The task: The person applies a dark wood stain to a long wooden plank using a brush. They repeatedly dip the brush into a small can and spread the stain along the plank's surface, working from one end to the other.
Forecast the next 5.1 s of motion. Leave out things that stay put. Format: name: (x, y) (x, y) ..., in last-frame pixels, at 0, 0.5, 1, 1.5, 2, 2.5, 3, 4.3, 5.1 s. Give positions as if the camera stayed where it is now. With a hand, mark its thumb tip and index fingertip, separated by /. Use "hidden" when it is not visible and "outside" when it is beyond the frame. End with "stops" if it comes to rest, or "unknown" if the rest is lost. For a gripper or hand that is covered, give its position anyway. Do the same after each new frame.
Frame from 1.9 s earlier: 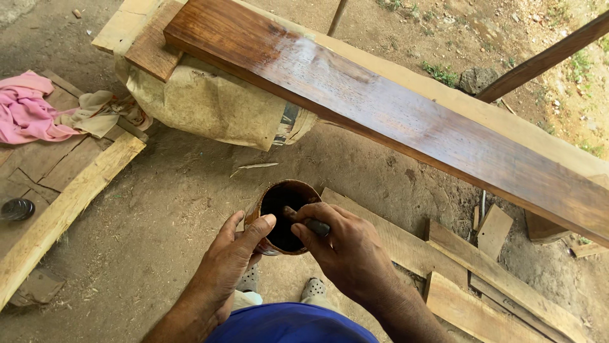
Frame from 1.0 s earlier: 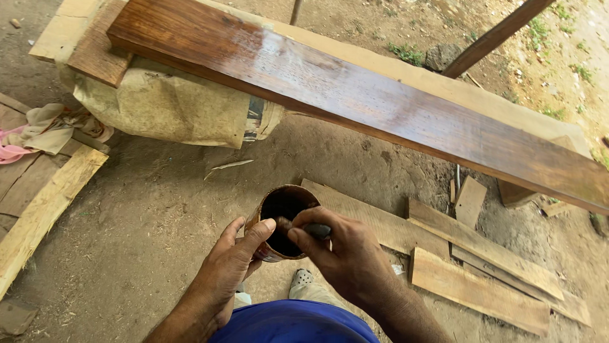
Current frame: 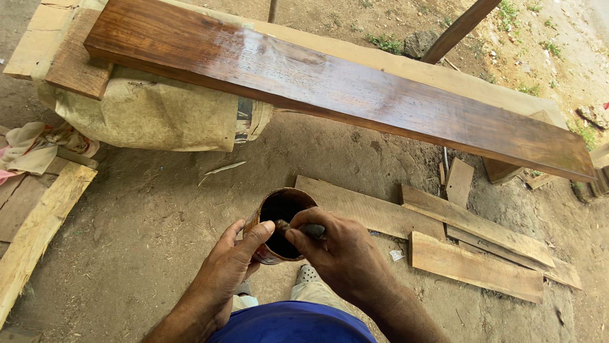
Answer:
black-handled paintbrush: (288, 228) (297, 218) (289, 222) (297, 221) (302, 223) (308, 222) (308, 223) (312, 225) (313, 226)
right hand: (293, 236)/(295, 230) (295, 229)/(297, 224) (294, 229)/(296, 224) (300, 227)/(302, 224) (309, 220)/(309, 223) (316, 216)/(314, 220) (316, 216)/(314, 219) (323, 218)/(320, 223) (327, 217)/(325, 224)

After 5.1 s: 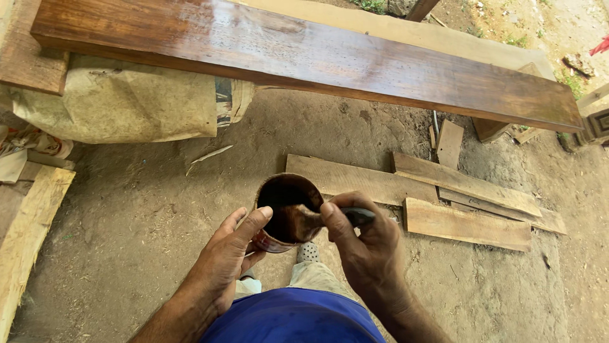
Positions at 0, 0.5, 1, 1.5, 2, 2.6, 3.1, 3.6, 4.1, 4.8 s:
small red and white stain can: (286, 212) (286, 210) (297, 187) (336, 146) (372, 127) (342, 134) (344, 135) stops
black-handled paintbrush: (316, 218) (313, 212) (323, 184) (366, 149) (400, 129) (377, 134) (378, 137) (379, 140) stops
left hand: (264, 208)/(243, 218) (264, 205)/(244, 215) (277, 179)/(257, 190) (322, 137)/(303, 152) (366, 127)/(352, 135) (340, 126)/(335, 127) unknown
right hand: (330, 208)/(327, 215) (329, 208)/(326, 212) (335, 187)/(333, 188) (377, 163)/(378, 158) (418, 145)/(414, 135) (380, 138)/(379, 136) (380, 140)/(380, 147) (382, 143)/(381, 151) (381, 145)/(382, 144) (377, 148)/(378, 146)

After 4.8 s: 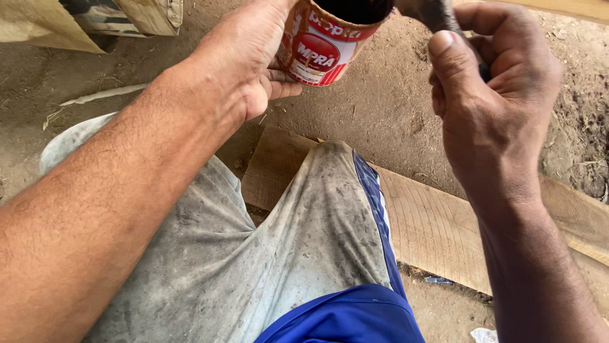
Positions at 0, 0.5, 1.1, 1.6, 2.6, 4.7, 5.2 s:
small red and white stain can: (331, 36) (330, 27) (332, 23) (319, 23) (366, 41) (381, 69) (387, 73)
black-handled paintbrush: (440, 17) (424, 22) (428, 12) outside (538, 44) hidden hidden
left hand: outside/(308, 14) outside/(303, 11) outside/(297, 11) outside outside/(358, 18) (380, 38)/(345, 55) (388, 44)/(347, 58)
right hand: (438, 37)/(444, 29) (437, 42)/(444, 33) (432, 35)/(441, 18) (424, 13)/(447, 3) (519, 8)/outside unknown

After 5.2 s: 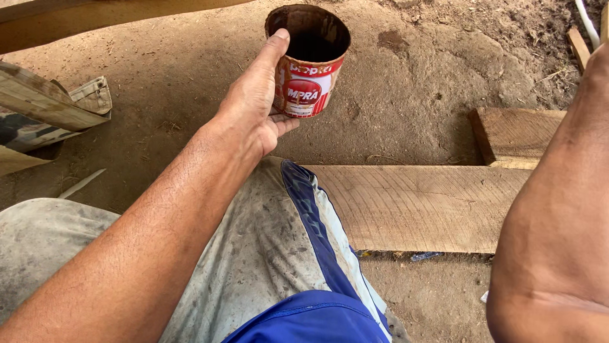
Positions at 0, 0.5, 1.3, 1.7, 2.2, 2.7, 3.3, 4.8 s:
small red and white stain can: (306, 61) (280, 61) (194, 46) (188, 43) (188, 52) (179, 47) (140, 65) (74, 99)
black-handled paintbrush: hidden (510, 7) outside outside outside outside outside outside
left hand: (281, 38)/(268, 62) (248, 26)/(243, 50) (134, 27)/(151, 65) (129, 36)/(168, 60) (133, 43)/(164, 80) (121, 41)/(166, 62) (79, 59)/(133, 80) (12, 109)/(76, 116)

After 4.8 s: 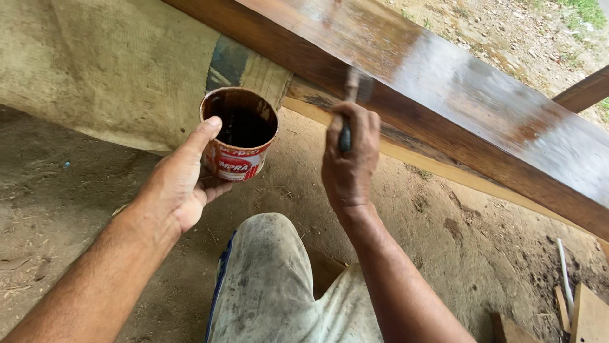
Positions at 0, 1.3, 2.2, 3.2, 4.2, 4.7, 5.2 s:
small red and white stain can: (238, 133) (215, 139) (245, 121) (251, 133) (243, 132) (226, 136) (223, 140)
black-handled paintbrush: (350, 99) (331, 99) (352, 89) (278, 116) (277, 128) (273, 60) (284, 54)
left hand: (215, 124)/(213, 136) (190, 128)/(190, 143) (220, 116)/(223, 127) (227, 122)/(235, 133) (221, 125)/(216, 135) (203, 130)/(201, 144) (196, 135)/(203, 146)
right hand: (341, 122)/(338, 115) (321, 122)/(320, 116) (381, 82)/(383, 82) (282, 106)/(286, 105) (288, 125)/(296, 121) (275, 89)/(279, 65) (288, 85)/(283, 61)

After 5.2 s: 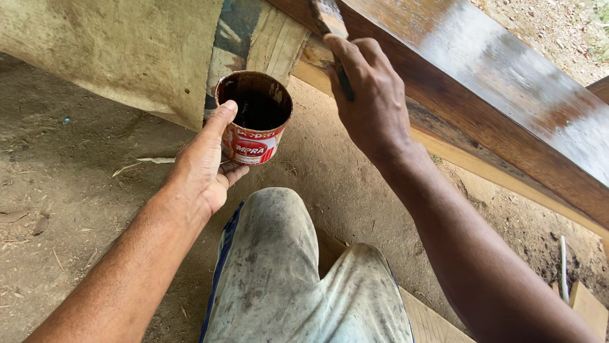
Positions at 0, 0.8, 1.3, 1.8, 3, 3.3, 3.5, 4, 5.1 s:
small red and white stain can: (253, 117) (276, 119) (266, 125) (263, 122) (256, 126) (254, 125) (263, 125) (277, 131) (274, 132)
black-handled paintbrush: (334, 32) (333, 32) (307, 24) (337, 33) (270, 18) (293, 19) (314, 27) (363, 45) (452, 120)
left hand: (230, 108)/(230, 120) (254, 109)/(249, 122) (245, 114)/(245, 125) (241, 111)/(239, 123) (232, 112)/(234, 129) (232, 114)/(229, 130) (243, 115)/(235, 129) (260, 120)/(249, 130) (259, 122)/(248, 129)
right hand: (333, 67)/(332, 41) (330, 66)/(328, 39) (307, 53)/(305, 34) (335, 64)/(334, 51) (257, 17)/(260, 10) (278, 9)/(285, 6) (303, 30)/(308, 21) (358, 60)/(361, 43) (446, 135)/(449, 124)

